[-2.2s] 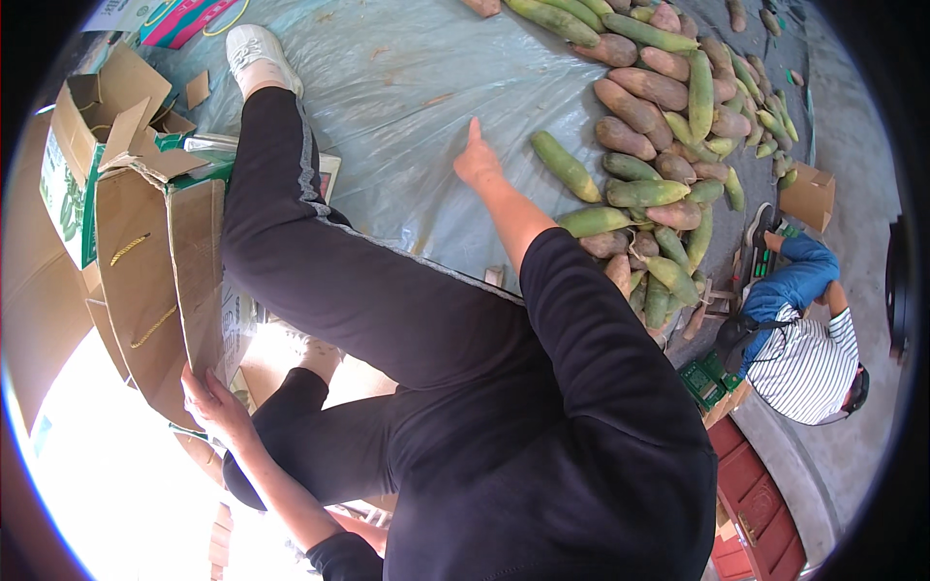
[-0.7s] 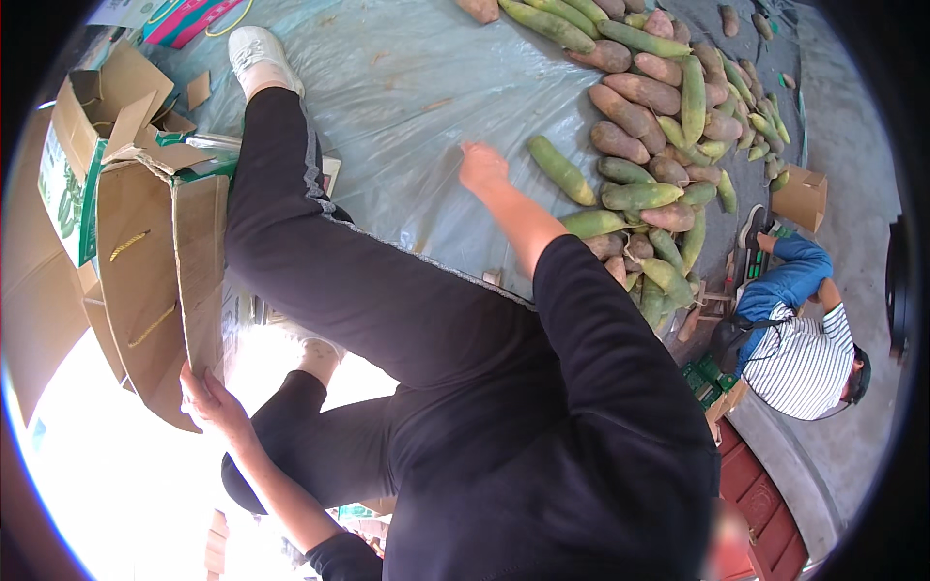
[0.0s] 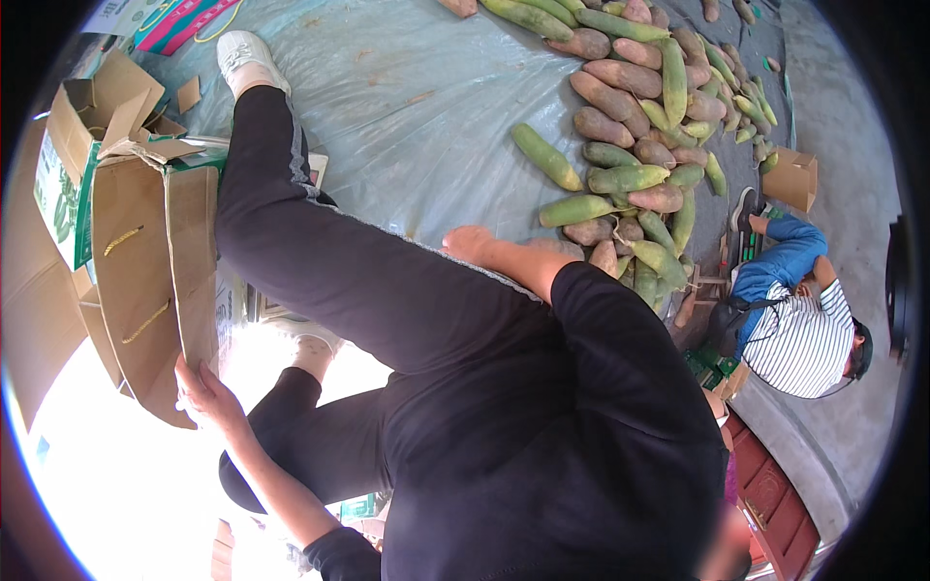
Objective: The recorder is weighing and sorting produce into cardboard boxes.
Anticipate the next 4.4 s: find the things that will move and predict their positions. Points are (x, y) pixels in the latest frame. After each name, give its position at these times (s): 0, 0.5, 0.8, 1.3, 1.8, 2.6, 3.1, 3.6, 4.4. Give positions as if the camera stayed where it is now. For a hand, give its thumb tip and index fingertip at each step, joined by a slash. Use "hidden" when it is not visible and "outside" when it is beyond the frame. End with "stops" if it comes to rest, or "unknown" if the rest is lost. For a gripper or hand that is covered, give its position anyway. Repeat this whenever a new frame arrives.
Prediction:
open cardboard box with yellow handles: (154, 283) (154, 283) (154, 283) (157, 285) (150, 305) (150, 260) (155, 285) stops
green radish: (545, 155) (545, 155) (543, 155) (487, 155) (45, 297) hidden hidden hidden hidden
left hand: (196, 366)/(180, 351) (198, 365)/(182, 346) (198, 370)/(182, 351) (204, 371)/(187, 352) (206, 360)/(192, 343) (210, 354)/(195, 337) (200, 359)/(185, 340) (200, 360)/(185, 344) (196, 363)/(180, 349)
right hand: (439, 253)/(452, 250) (464, 193)/(459, 174) (527, 158)/(534, 133) (488, 169)/(491, 139) (115, 237)/(63, 203) (176, 419)/(166, 410) (314, 182)/(300, 164) (400, 196)/(399, 181) (462, 262)/(454, 243)

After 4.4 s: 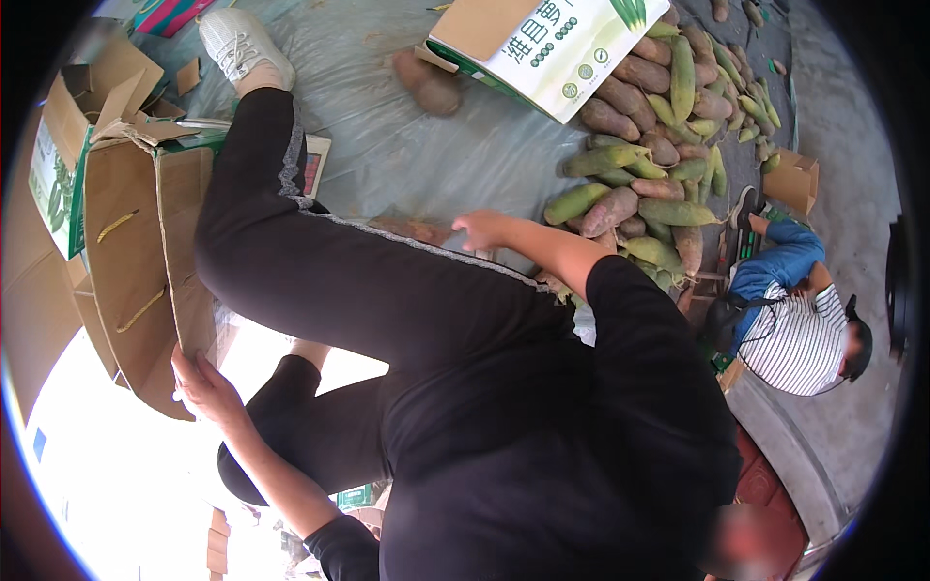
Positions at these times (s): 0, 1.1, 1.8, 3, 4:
mottled purple radish: (609, 212) (610, 207) (528, 100) hidden (194, 202)
green and white radish carton: (545, 44) (545, 44) (545, 44) (553, 6) outside
left hand: (193, 353)/(176, 340) (194, 355)/(176, 338) (201, 350)/(186, 331) (202, 349)/(188, 332) (206, 349)/(194, 329)
right hand: (464, 250)/(456, 231) (589, 226)/(582, 218) (559, 100)/(569, 70) (455, 4)/outside unknown

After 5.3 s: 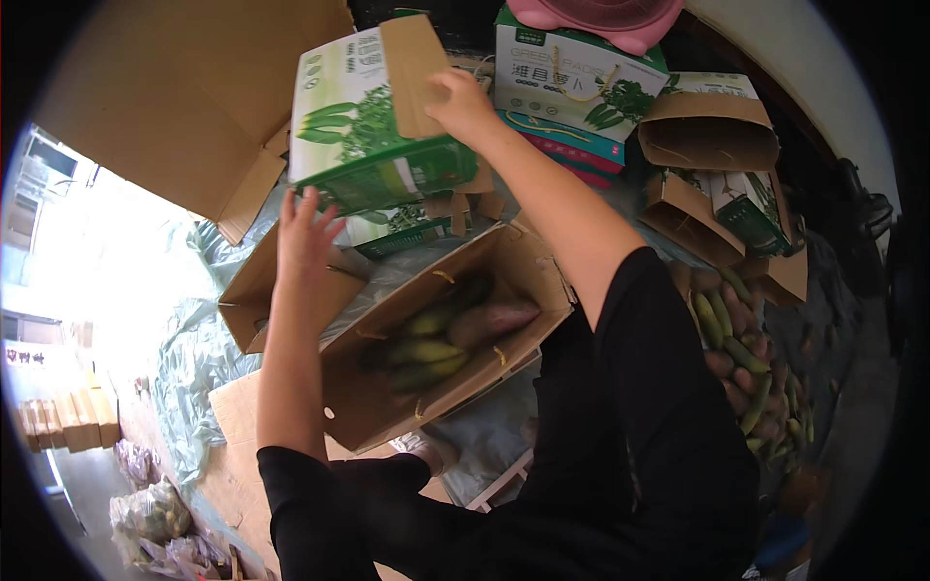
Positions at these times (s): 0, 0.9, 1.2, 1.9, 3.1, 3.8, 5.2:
green and white radish carton: (708, 123) (708, 123) (708, 123) (708, 123) (772, 160) (758, 166) (694, 169)
left hand: (308, 188)/(300, 185) (417, 413)/(412, 358) (431, 424)/(426, 374) (417, 415)/(413, 388) (426, 437)/(420, 392) (416, 429)/(408, 389) (419, 426)/(409, 386)
right hand: (424, 109)/(428, 80) (633, 305)/(632, 291) (614, 390)/(614, 383) (683, 186)/(684, 176) (815, 159)/(820, 152) (791, 182)/(789, 178) (655, 309)/(658, 303)

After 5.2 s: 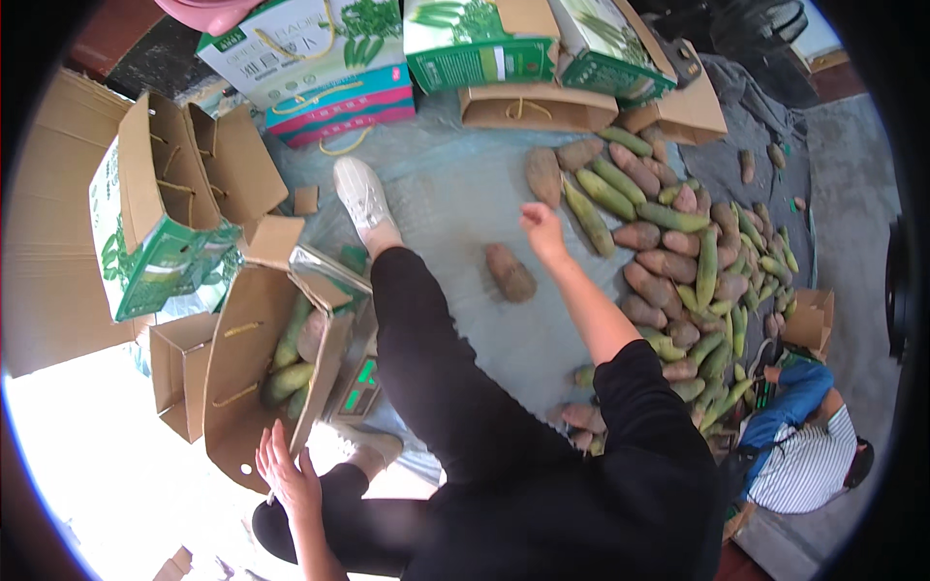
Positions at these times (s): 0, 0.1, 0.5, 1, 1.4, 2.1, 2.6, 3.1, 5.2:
brownish purple radish: (509, 272) (509, 272) (509, 272) (509, 272) (512, 265) (501, 250) (283, 282) (298, 332) (298, 332)
left hand: (303, 452)/(275, 424) (304, 449)/(277, 422) (294, 454)/(270, 423) (287, 463)/(266, 438) (287, 463)/(269, 440) (288, 463)/(275, 442) (288, 459)/(273, 438) stops
right hand: (520, 216)/(522, 207) (521, 272)/(521, 264) (524, 371)/(525, 367) (528, 329)/(535, 313) (515, 286)/(539, 252) (502, 278)/(526, 246) (319, 321)/(284, 229) (390, 260)/(374, 207) (524, 314)/(551, 254)

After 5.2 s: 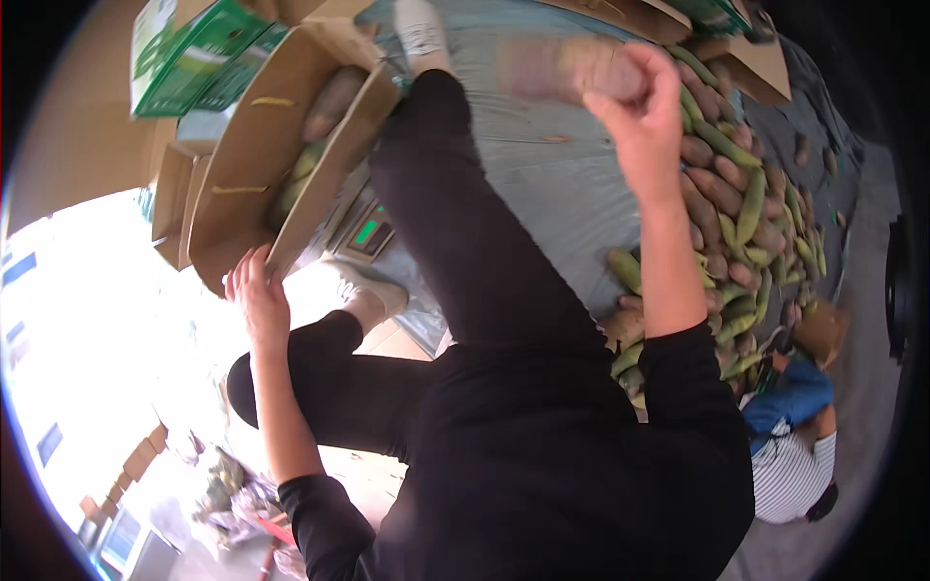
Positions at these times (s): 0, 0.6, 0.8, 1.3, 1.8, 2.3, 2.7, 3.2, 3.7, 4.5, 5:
long pinkish radish: (574, 70) (305, 151) stops
green radish with long root: (626, 270) (626, 270) (626, 270) (626, 270) (638, 274) (612, 237) (544, 93) (285, 147) (271, 193) stops
left hand: (273, 274)/(263, 248) (272, 273)/(263, 250) (272, 273)/(262, 250) (271, 268)/(255, 244) (265, 265)/(249, 243) (264, 265)/(249, 243) (269, 265)/(252, 243) (279, 269)/(258, 251) (278, 270)/(259, 252) (264, 283)/(241, 265) (263, 283)/(241, 263)
right hand: (591, 96)/(624, 48) (319, 97)/(312, 34) (505, 98)/(507, 75) (598, 250)/(597, 233) (616, 266)/(614, 258) (595, 254)/(600, 231) (539, 115)/(571, 68) (231, 220)/(229, 208) (562, 149)/(569, 133) (575, 157)/(596, 136) (575, 163)/(593, 138)

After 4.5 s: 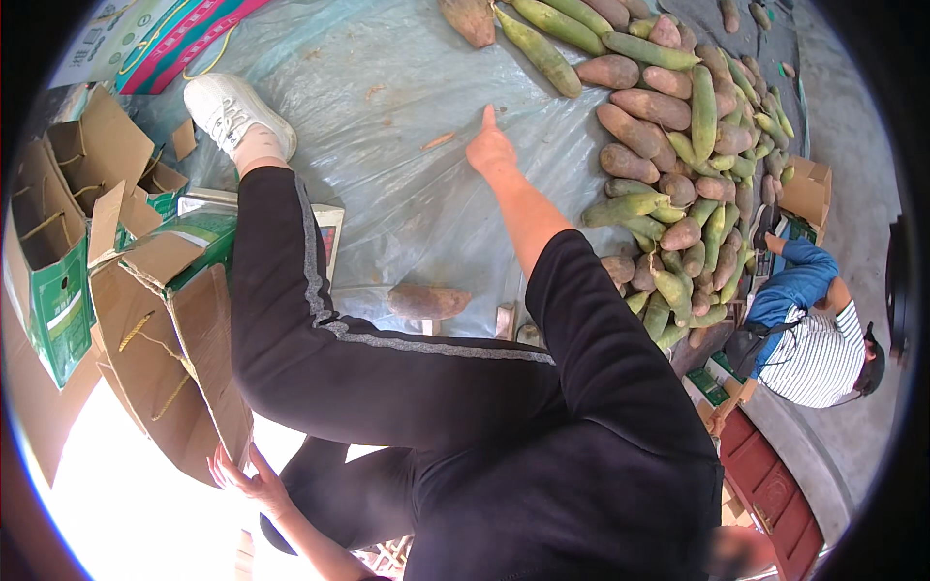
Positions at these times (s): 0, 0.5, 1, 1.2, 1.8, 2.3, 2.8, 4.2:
open cardboard box with yellow handles: (171, 349) (171, 349) (171, 349) (171, 349) (171, 349) (171, 349) (195, 383) (254, 450)
left hand: (245, 447)/(219, 445) (244, 447)/(217, 443) (244, 448)/(218, 444) (244, 443)/(219, 439) (241, 446)/(213, 439) (205, 489)/(184, 481) (195, 485)/(189, 474) (305, 518)/(307, 510)
right hand: (479, 144)/(494, 106) (481, 150)/(491, 110) (485, 153)/(485, 118) (491, 161)/(491, 143) (524, 307)/(535, 305) (479, 175)/(472, 164) (132, 243)/(143, 190) (186, 462)/(179, 444)

